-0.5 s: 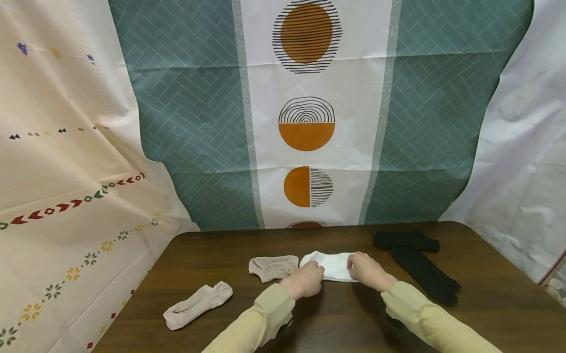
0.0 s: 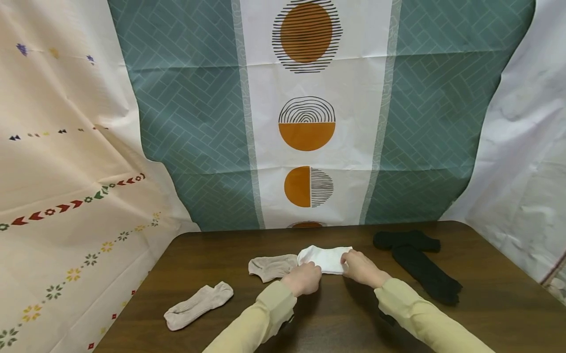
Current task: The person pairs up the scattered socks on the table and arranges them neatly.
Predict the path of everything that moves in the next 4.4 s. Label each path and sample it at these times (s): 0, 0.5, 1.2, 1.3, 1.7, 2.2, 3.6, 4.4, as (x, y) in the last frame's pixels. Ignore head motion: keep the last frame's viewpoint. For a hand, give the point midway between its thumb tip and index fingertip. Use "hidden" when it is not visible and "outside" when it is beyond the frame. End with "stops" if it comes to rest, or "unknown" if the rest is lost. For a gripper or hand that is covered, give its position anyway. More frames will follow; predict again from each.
pair of white ankle socks: (325, 260) (322, 253) (321, 248) (321, 248) (321, 246) (322, 244) stops
left hand: (312, 282) (311, 274) (310, 268) (310, 268) (310, 265) (309, 263) (307, 260) (305, 257)
right hand: (341, 270) (335, 263) (333, 260) (333, 260) (332, 257) (332, 257) (329, 254) (326, 245)

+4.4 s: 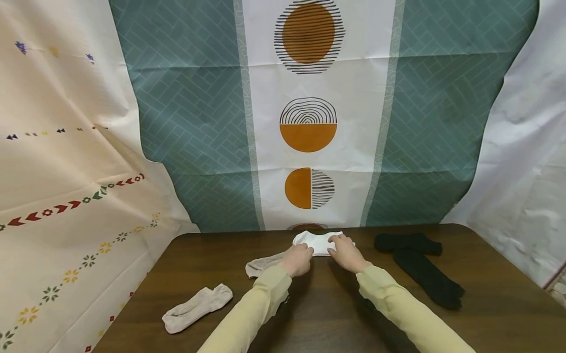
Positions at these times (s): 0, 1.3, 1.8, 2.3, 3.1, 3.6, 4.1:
beige ankle sock: (268, 264) (268, 264) (268, 264) (271, 267) (273, 271) stops
left hand: (306, 259) (273, 256) (261, 259) (252, 264) (256, 269) (257, 272) (269, 261)
right hand: (327, 247) (314, 250) (305, 259) (297, 266) (296, 275) (291, 282) (289, 287)

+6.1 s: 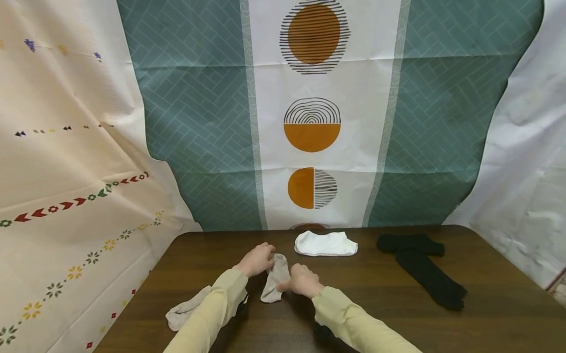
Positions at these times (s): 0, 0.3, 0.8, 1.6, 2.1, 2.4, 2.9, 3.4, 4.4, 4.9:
beige ankle sock: (277, 278) (277, 279) (273, 277) (282, 269) (289, 266) (292, 266) (298, 266) (304, 267) (320, 271) (328, 277)
left hand: (271, 257) (266, 260) (258, 260) (260, 258) (265, 262) (269, 265) (272, 265) (278, 266) (294, 273) (302, 277)
right hand: (282, 287) (284, 288) (283, 282) (291, 271) (302, 265) (306, 265) (311, 264) (317, 265) (331, 268) (339, 274)

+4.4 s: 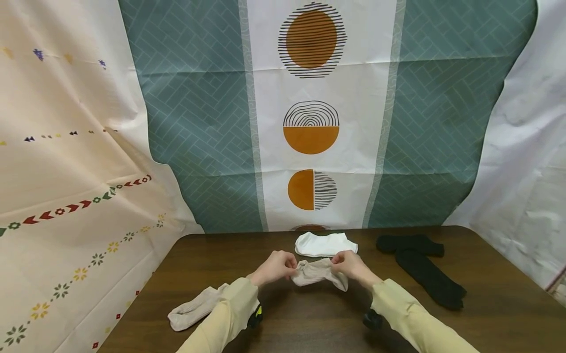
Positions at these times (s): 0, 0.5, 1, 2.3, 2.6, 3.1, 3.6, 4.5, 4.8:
beige ankle sock: (319, 272) (328, 276) (332, 279) stops
left hand: (294, 273) (302, 277) (306, 281) (308, 285) (305, 282) (288, 275) (273, 271) (248, 268) (236, 269)
right hand: (331, 269) (338, 275) (343, 277) (349, 282) (351, 280) (348, 271) (332, 262) (285, 260) (278, 263)

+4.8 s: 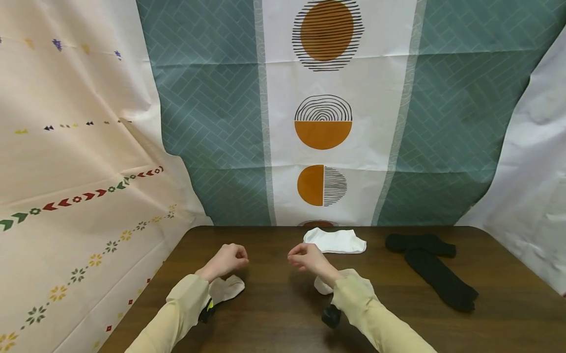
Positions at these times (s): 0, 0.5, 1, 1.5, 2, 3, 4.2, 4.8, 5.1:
beige ankle sock: (222, 291) (222, 291) (222, 291) (222, 291) (222, 291) (210, 293) (220, 297) (228, 291) (238, 285)
left hand: (244, 262) (230, 265) (213, 272) (204, 277) (195, 285) (193, 289) (193, 293) (202, 283) (207, 278)
right hand: (286, 258) (273, 264) (264, 268) (248, 275) (237, 278) (235, 282) (242, 285) (250, 282) (255, 278)

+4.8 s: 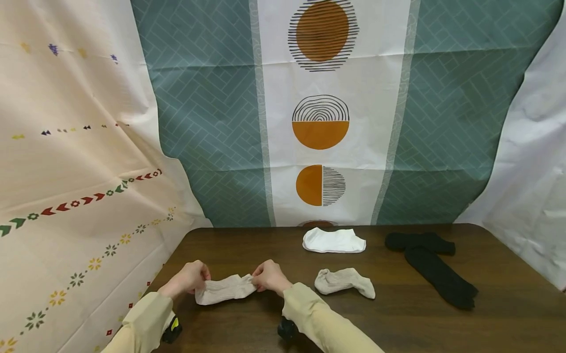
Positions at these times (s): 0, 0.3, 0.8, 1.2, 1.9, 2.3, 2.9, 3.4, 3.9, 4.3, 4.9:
beige ankle sock: (225, 289) (230, 284) (237, 280) (238, 278) (246, 273) (249, 272) (256, 270) (261, 269) (269, 266) (276, 261) (285, 264)
left hand: (201, 285) (207, 280) (213, 276) (215, 273) (223, 270) (226, 268) (233, 265) (238, 264) (245, 261) (253, 257) (262, 260)
right hand: (250, 283) (255, 280) (261, 275) (263, 273) (270, 268) (274, 267) (281, 266) (286, 266) (293, 261) (301, 258) (310, 260)

